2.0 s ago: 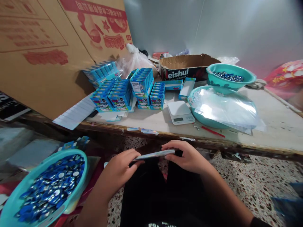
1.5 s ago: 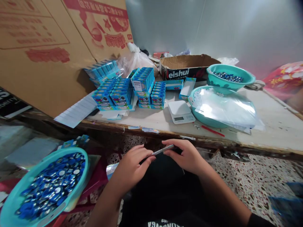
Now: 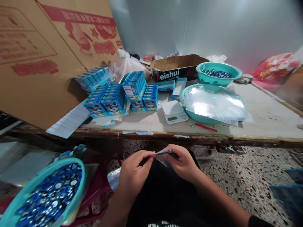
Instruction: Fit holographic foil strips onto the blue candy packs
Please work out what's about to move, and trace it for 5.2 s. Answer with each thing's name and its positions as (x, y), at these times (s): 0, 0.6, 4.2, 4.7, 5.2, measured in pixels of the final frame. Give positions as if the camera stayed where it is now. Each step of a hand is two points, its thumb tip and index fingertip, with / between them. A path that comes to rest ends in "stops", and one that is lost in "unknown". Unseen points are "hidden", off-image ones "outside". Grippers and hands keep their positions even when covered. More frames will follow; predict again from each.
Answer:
holographic foil sheet: (148, 161) (148, 165) hidden hidden (265, 109)
small holographic foil strip: hidden hidden hidden (141, 115) (144, 124)
left hand: (152, 156)/(155, 156) (155, 162)/(156, 155) unknown
right hand: (163, 154)/(161, 158) (165, 158)/(165, 163) unknown

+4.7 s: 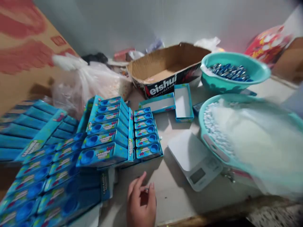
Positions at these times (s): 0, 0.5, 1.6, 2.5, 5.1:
small holographic foil strip: (146, 189) outside (165, 178) (158, 147) hidden
left hand: (153, 188)/(144, 178) outside/(120, 222) (165, 185)/(164, 170) (150, 144)/(147, 140) unknown

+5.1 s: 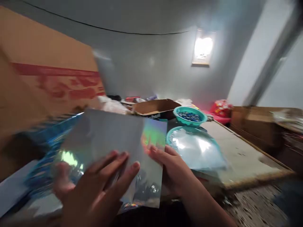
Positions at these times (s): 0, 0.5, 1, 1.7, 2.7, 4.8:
holographic foil sheet: (116, 154) (77, 219) outside (116, 202) (107, 192) (195, 139)
right hand: (151, 143)/(144, 141) (100, 202)/(90, 207) (121, 186)/(110, 187) (140, 173)/(137, 170) (139, 174)/(132, 174) (216, 137)/(222, 133)

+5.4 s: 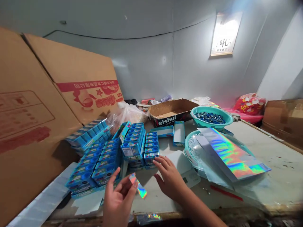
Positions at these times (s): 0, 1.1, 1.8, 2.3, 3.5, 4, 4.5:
holographic foil sheet: (232, 154) (232, 154) (232, 154) (232, 154) (232, 154) (225, 149) (217, 142)
small holographic foil strip: (139, 187) (156, 160) (157, 154) (155, 144) (159, 150) (152, 152) (152, 152)
left hand: (135, 179)/(118, 167) (156, 155)/(142, 145) (157, 157)/(156, 155) (151, 142)/(149, 139) (155, 151)/(156, 150) unknown
right hand: (159, 171)/(153, 161) (154, 160)/(151, 151) (156, 149)/(155, 148) (160, 138)/(159, 139) (159, 153)/(160, 149) (246, 160)/(256, 151) (252, 149)/(253, 143)

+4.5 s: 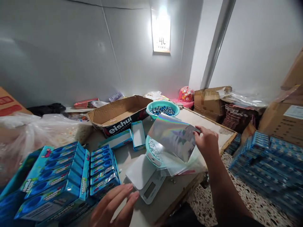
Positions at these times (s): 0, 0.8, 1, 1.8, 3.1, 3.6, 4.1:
holographic foil sheet: (173, 136) (180, 138) (171, 142) (143, 161) (145, 193) (151, 192) (149, 195)
left hand: (127, 197)/(137, 192) (130, 196)/(134, 194) (129, 192)/(134, 188) (148, 167)/(152, 162) (143, 165)/(148, 166) (149, 178)/(151, 174) (150, 172)/(155, 172)
right hand: (195, 133)/(194, 128) (200, 132)/(202, 132) (186, 138)/(190, 134) (155, 162)/(149, 166) (152, 168)/(145, 166) (157, 173)/(154, 176) (160, 169)/(158, 174)

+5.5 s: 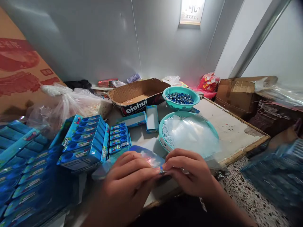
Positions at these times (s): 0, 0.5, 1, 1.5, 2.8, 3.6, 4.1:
holographic foil sheet: (142, 165) (152, 165) (140, 161) (142, 161) hidden (192, 131) (192, 131)
small holographic foil strip: hidden hidden hidden hidden (96, 172) (120, 197) (117, 226)
left hand: (155, 170)/(161, 177) (153, 167)/(162, 162) (145, 177)/(156, 168) (149, 173)/(156, 168) (92, 173)/(89, 171) (106, 201)/(104, 197) outside
right hand: (169, 168)/(164, 172) (169, 164)/(163, 165) (166, 162)/(158, 161) (162, 169)/(156, 168) unknown

